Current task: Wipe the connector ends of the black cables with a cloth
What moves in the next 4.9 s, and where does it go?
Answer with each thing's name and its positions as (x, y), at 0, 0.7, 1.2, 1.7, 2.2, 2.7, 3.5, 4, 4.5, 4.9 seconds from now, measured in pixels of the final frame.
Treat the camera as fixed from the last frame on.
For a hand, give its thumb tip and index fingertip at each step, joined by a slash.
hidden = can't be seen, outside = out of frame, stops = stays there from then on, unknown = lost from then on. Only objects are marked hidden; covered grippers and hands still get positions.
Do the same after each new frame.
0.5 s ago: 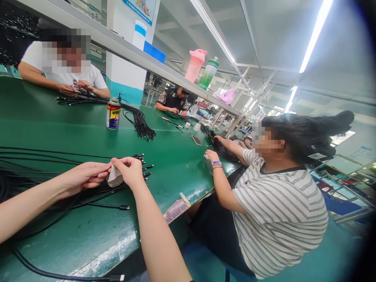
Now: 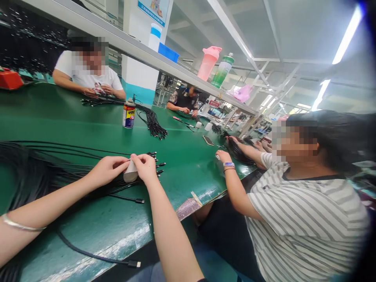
small white cloth: (130, 172) (154, 161) (150, 153) (133, 161) (130, 166) (128, 169) (128, 170) (130, 169) (130, 170) (130, 173)
black cable: (97, 256) (118, 271) (128, 160) (118, 164) (114, 167) (113, 169) (112, 168) (111, 168) (114, 170) (115, 167)
left hand: (132, 165)/(130, 168) outside/(118, 261) (136, 161)/(134, 169) (132, 164)/(129, 173) (129, 159)/(115, 170) (129, 158)/(116, 169) (129, 157)/(116, 168) (127, 157)/(115, 174) (130, 161)/(130, 167) (130, 165)/(125, 171)
right hand: (131, 155)/(132, 161) (163, 150)/(159, 154) (163, 145)/(157, 146) (140, 149)/(135, 155) (130, 156)/(129, 158) (129, 156)/(131, 159) (130, 155)/(130, 158) (130, 155)/(130, 160) stops

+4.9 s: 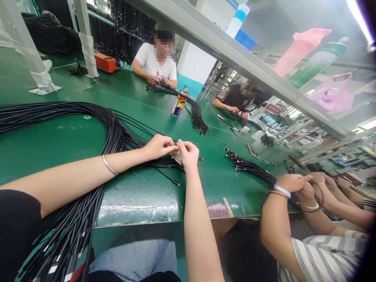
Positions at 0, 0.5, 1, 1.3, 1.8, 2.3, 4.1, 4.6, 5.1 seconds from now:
left hand: (179, 149)/(173, 152) (179, 141)/(171, 152) (180, 141)/(174, 151) (179, 147)/(173, 153) (177, 141)/(172, 153) stops

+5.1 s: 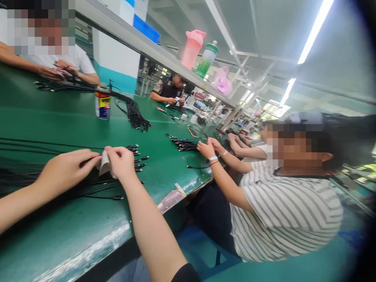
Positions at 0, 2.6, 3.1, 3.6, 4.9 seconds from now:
small white cloth: (105, 164) hidden hidden (113, 155) (91, 171)
black cable: hidden hidden hidden outside (73, 168)

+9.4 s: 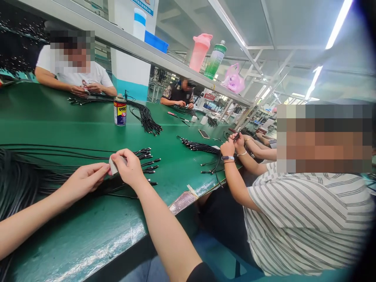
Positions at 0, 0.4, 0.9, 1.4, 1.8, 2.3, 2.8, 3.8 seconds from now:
small white cloth: (113, 165) (112, 169) (118, 164) (117, 163) (123, 160) (114, 166) (106, 166) (98, 175)
black cable: hidden (99, 169) (105, 165) (103, 163) (101, 162) (82, 156) (73, 154) (63, 156)
right hand: (113, 155)/(114, 159) (110, 160)/(112, 161) (120, 153)/(117, 159) (123, 151)/(119, 156) (134, 144)/(127, 151) (120, 154)/(119, 155) (120, 155)/(121, 158) (88, 201)/(109, 175)

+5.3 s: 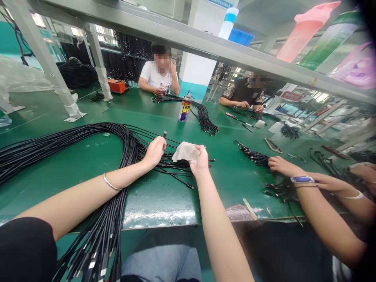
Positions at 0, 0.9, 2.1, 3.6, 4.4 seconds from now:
small white cloth: (185, 152) (181, 156) (179, 159) (178, 159) (178, 155)
black cable: (164, 138) (174, 152) (173, 152) stops
left hand: (166, 139)/(167, 147) (180, 153)/(177, 162) (176, 154)/(178, 152) (174, 152)/(174, 155) (175, 152)/(175, 154)
right hand: (197, 146)/(195, 147) (181, 148)/(183, 149) (181, 144)/(182, 155) (179, 146)/(180, 155) (181, 145)/(183, 149)

